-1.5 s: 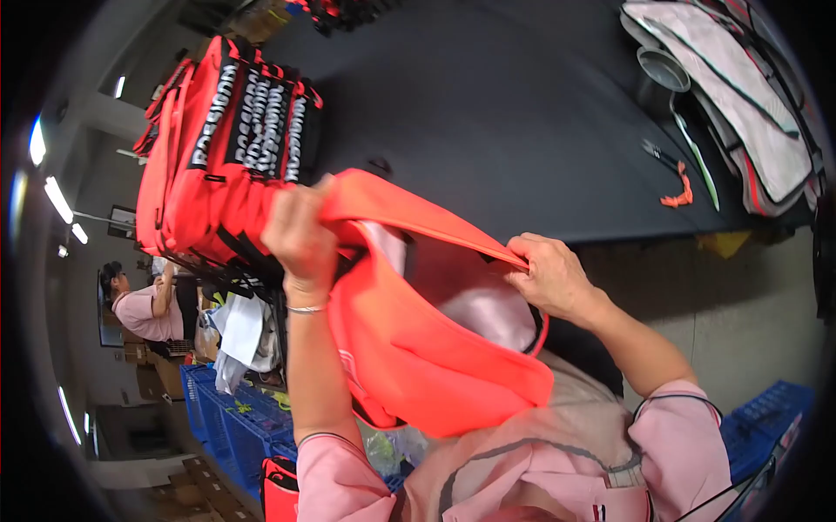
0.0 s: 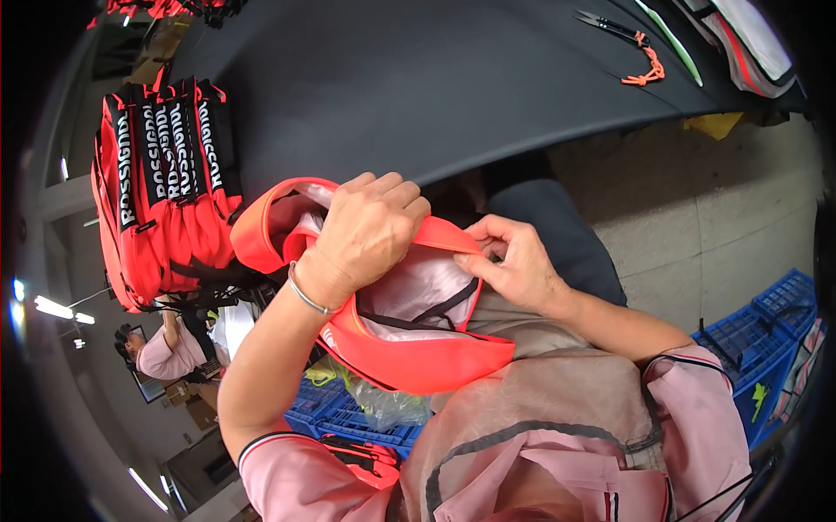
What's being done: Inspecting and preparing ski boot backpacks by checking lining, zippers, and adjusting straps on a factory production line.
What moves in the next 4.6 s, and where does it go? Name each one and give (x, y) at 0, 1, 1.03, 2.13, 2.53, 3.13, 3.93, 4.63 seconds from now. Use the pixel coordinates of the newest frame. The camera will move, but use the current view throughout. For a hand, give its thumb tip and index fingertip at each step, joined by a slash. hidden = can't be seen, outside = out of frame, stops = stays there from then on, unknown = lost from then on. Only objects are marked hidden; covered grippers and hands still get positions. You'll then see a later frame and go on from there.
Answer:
red-orange Rossignol backpack: (379, 294) (384, 306) (384, 306) (333, 304) (344, 322) (371, 319) (360, 308) (358, 286)
left hand: (412, 220)/(407, 218) (381, 264)/(387, 240) (373, 255)/(368, 234) (344, 280)/(367, 268) (301, 226)/(299, 255) (357, 283)/(360, 267) (284, 304)/(285, 273) (310, 219)/(300, 210)
right hand: (457, 259)/(459, 249) (428, 272)/(459, 282) (425, 268)/(458, 283) (400, 288)/(431, 304) (424, 322)/(453, 313) (408, 243)/(425, 244) (326, 122)/(364, 136) (417, 385)/(415, 373)

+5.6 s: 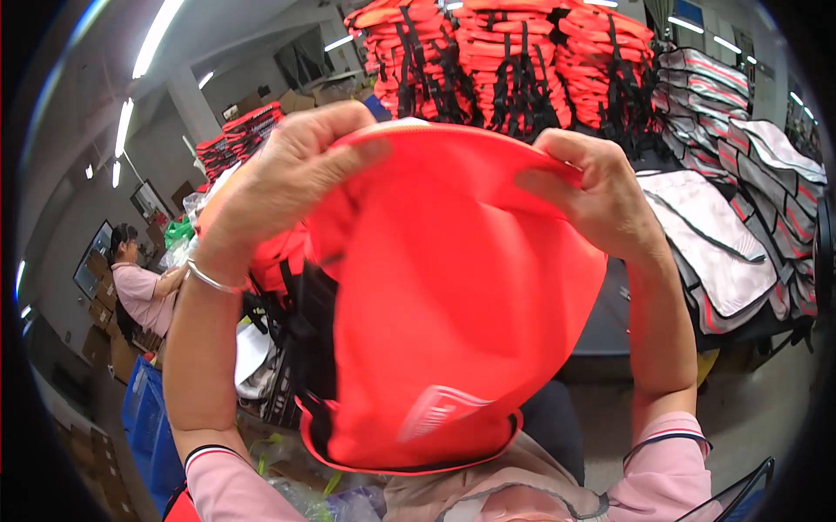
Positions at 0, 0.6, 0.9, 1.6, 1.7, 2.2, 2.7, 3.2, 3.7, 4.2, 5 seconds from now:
red-orange Rossignol backpack: (451, 300) (462, 316) (435, 360) (435, 354) (436, 348) (405, 325) (405, 322) (407, 341) (419, 343) (417, 336) (386, 335)
left hand: (391, 152)/(366, 175) (447, 273)/(431, 232) (374, 389)/(396, 357) (395, 434)/(447, 355) (393, 446)/(449, 371) (368, 334)/(377, 319) (346, 372)/(361, 345) (464, 375)/(475, 346) (457, 376)/(471, 351) (459, 331)/(459, 311) (469, 306)/(473, 305)
right hand: (512, 183)/(524, 179) (487, 300)/(484, 277) (453, 318)/(483, 307) (438, 240)/(490, 252) (445, 252)/(486, 260) (436, 255)/(490, 262) (468, 242)/(498, 267) (417, 264)/(424, 262) (409, 271)/(410, 278) (448, 237)/(445, 265) (481, 452)/(405, 462)

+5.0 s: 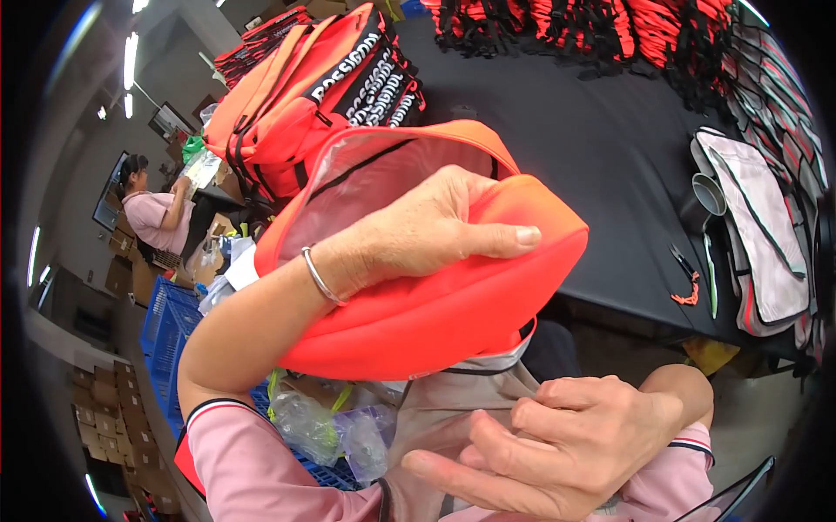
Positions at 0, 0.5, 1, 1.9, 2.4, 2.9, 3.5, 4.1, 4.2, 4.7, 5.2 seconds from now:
red-orange Rossignol backpack: (418, 268) (469, 257) (410, 274) (417, 206) (523, 193) (521, 213) (518, 215) (537, 159) (539, 158) (546, 165) (549, 171)
left hand: (532, 245)/(534, 242) (522, 214)/(523, 214) (520, 231)/(518, 233) (184, 79)/(202, 76) (455, 207)/(463, 199) (528, 353)/(531, 313) (504, 291)/(506, 279) (521, 166)/(528, 165) (521, 176)/(526, 174) (548, 215)/(549, 210) (544, 207)/(547, 163)
right hand: (519, 447)/(430, 464) (411, 418)/(394, 380) (535, 248)/(554, 172) outside (599, 187)/(602, 196) (571, 344)/(582, 320) (537, 322)/(543, 310) (594, 168)/(597, 168) (586, 175)/(590, 171) (572, 199)/(588, 186) (584, 210)/(587, 213)

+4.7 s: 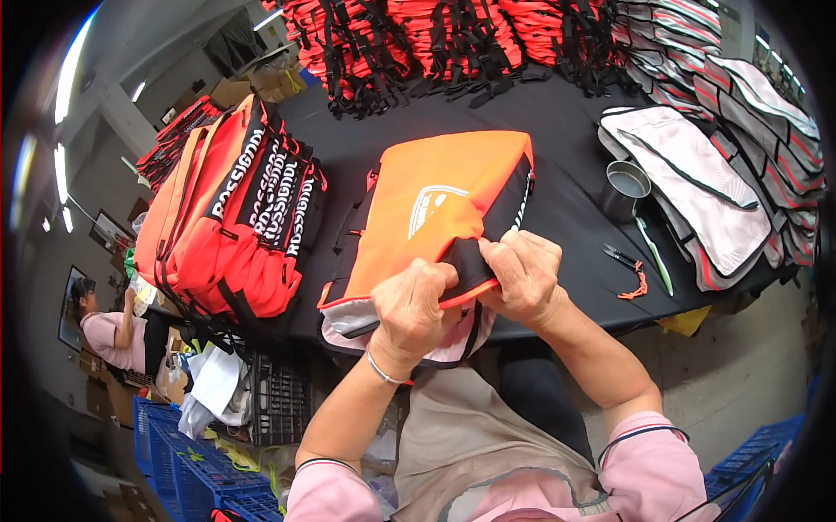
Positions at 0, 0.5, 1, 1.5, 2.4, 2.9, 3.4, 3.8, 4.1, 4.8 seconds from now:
red-orange Rossignol backpack: (434, 235) (438, 240) (443, 245) (448, 243) (449, 248) (447, 247) (447, 253) (454, 262) stops
left hand: (451, 283)/(449, 281) (445, 278)/(430, 237) (435, 278)/(430, 255) (428, 309)/(445, 284) (406, 298)/(430, 261) (410, 287)/(431, 257) (405, 321)/(421, 284) (435, 353)/(408, 329) (441, 352)/(420, 333) (433, 340)/(420, 323)
right hand: (471, 261)/(484, 242) (489, 264)/(491, 269) (477, 286)/(481, 275) (476, 281)/(483, 250) (481, 292)/(471, 271) (479, 296)/(473, 275) (482, 306)/(478, 287) (482, 324)/(484, 307) (476, 327)/(478, 310) (471, 319)/(475, 292)

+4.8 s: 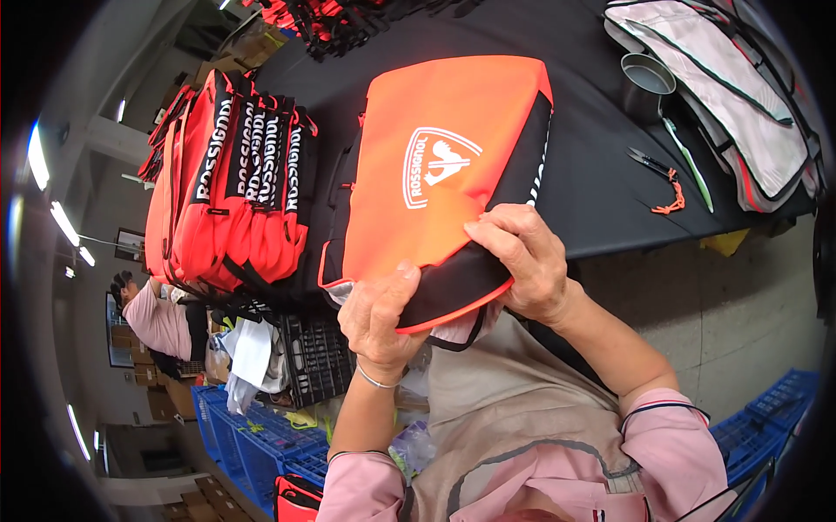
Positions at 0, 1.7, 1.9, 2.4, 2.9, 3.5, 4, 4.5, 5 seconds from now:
red-orange Rossignol backpack: (441, 193) (489, 184) (482, 198) (442, 238) (473, 247) (397, 212) (381, 211) stops
left hand: (434, 282)/(411, 269) (433, 284)/(426, 271) (426, 317)/(418, 288) (452, 356)/(441, 301) (476, 375)/(466, 356) (370, 252)/(369, 235) (348, 237)/(337, 265) (321, 232)/(313, 259) (340, 248)/(324, 276)
right hand: (474, 253)/(471, 222) (464, 302)/(457, 275) (468, 316)/(475, 289) (501, 345)/(497, 306) (530, 362)/(515, 337) (459, 250)/(453, 249) (429, 180)/(425, 200) (436, 159)/(444, 204) (486, 138)/(483, 148)

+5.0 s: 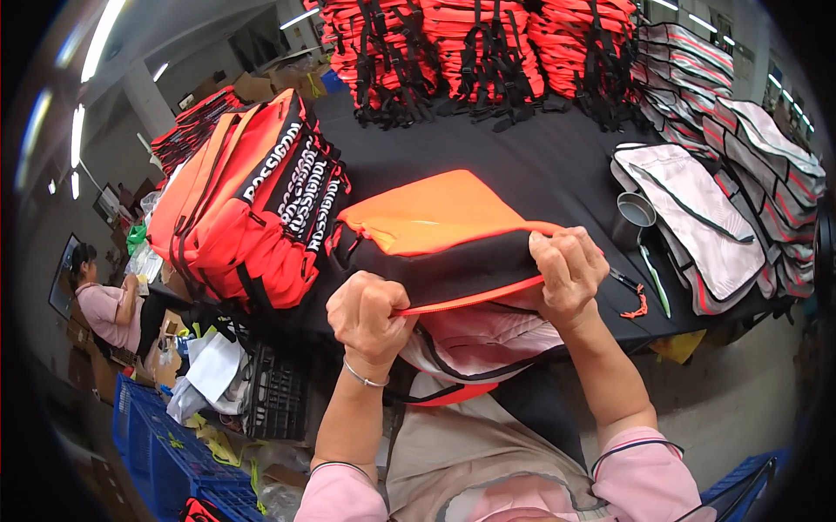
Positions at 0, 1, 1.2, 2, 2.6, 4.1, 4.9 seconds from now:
red-orange Rossignol backpack: (451, 268) (436, 296) (440, 284) (447, 252) (415, 323) (454, 337) (438, 338)
left hand: (403, 289)/(396, 303) (429, 294)/(404, 295) (356, 248)/(349, 217) (206, 166)/(226, 158) (297, 342)/(314, 329) (416, 257)/(417, 235) (454, 356)/(470, 326)
right hand: (534, 239)/(534, 244) (453, 260)/(443, 238) (531, 242)/(514, 216) (590, 112)/(579, 111) (525, 253)/(508, 266) (485, 205)/(473, 195) (505, 327)/(499, 310)

